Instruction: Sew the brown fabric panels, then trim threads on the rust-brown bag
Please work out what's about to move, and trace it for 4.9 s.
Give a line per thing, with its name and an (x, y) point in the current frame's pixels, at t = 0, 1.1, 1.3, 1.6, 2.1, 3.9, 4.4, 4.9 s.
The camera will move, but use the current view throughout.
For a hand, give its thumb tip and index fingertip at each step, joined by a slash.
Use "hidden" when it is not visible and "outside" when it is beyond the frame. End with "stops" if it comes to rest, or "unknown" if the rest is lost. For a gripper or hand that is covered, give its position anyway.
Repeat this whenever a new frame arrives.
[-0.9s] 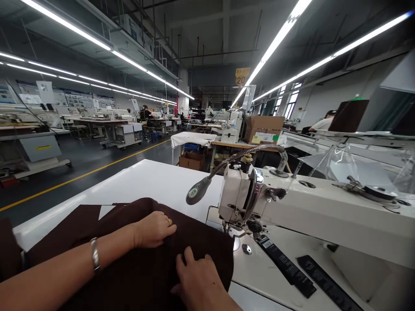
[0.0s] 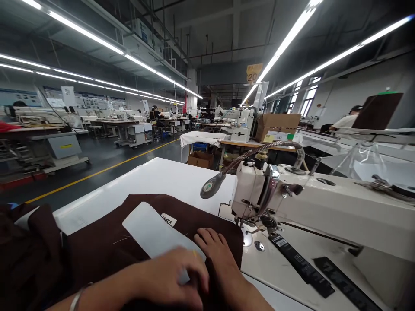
brown fabric panels with white patch: (152, 246) (186, 247) (170, 239) (178, 242) (186, 242) (194, 243) (188, 244) (187, 245)
right hand: (201, 252)/(192, 238) (222, 287)/(215, 272) (231, 251)/(226, 244) (233, 253)/(225, 239) (221, 287)/(214, 280) unknown

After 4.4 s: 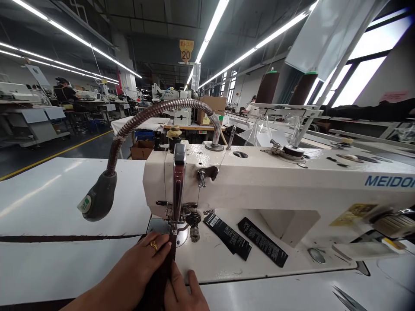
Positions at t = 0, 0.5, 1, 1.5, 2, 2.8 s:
brown fabric panels with white patch: (94, 287) (90, 291) (81, 307) (80, 309) (82, 308) outside
left hand: (152, 262)/(173, 244) (157, 252)/(175, 239) (160, 249)/(177, 238) (157, 248)/(175, 239) (144, 253)/(175, 242) (150, 246)/(176, 240)
right hand: (155, 296)/(153, 272) (162, 289)/(162, 266) (161, 296)/(161, 272) (157, 300)/(156, 278) (321, 273)/(327, 245) (223, 306)/(205, 306)

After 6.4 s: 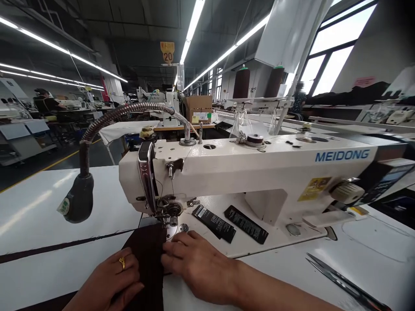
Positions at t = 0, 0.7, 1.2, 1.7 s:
scissors with red cord: (344, 282) (344, 282) (344, 282) (324, 247)

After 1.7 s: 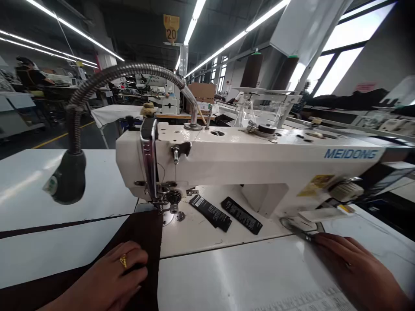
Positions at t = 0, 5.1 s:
brown fabric panels with white patch: (88, 270) (85, 256)
left hand: (129, 277)/(152, 277) (118, 271)/(141, 259)
right hand: (321, 247)/(309, 237) (218, 226)/(212, 228)

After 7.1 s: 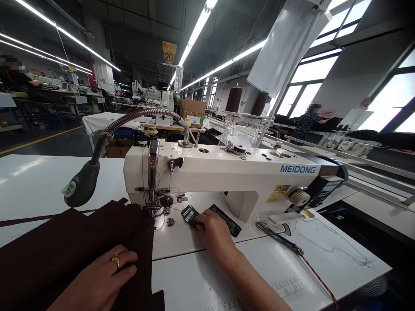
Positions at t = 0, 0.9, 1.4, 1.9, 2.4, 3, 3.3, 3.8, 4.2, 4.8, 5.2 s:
brown fabric panels with white patch: (83, 257) (81, 257) (94, 249) (94, 249) (94, 249) (94, 249) (94, 249) (94, 249) (50, 271) (61, 259) (69, 253)
black printed care label: (195, 219) (194, 218) (149, 267) (148, 265) (150, 264) (149, 262) (147, 264) (152, 273) (130, 271) (128, 246) (135, 232)
black printed care label: (226, 221) (226, 221) (226, 221) (226, 221) (226, 221) (221, 217) (222, 218) (149, 278) (127, 273) (130, 242) (136, 228)
left hand: (114, 279)/(139, 269) (131, 270)/(143, 263) (156, 256)/(156, 257) (157, 251)/(152, 269) (156, 254)/(154, 266) (156, 251)/(155, 261) (153, 250)/(152, 262) (158, 265)/(161, 271) (127, 273)/(140, 246) (98, 277)/(106, 241) (127, 240)/(127, 233)
right hand: (200, 227)/(197, 227) (206, 223)/(199, 229) (214, 235)/(207, 230) (233, 225)/(224, 226) (231, 225)/(224, 226) (229, 223)/(223, 227) (232, 218)/(226, 224) (163, 282)/(159, 291) (156, 293)/(158, 250) (146, 245)/(140, 249) (145, 238)/(142, 242)

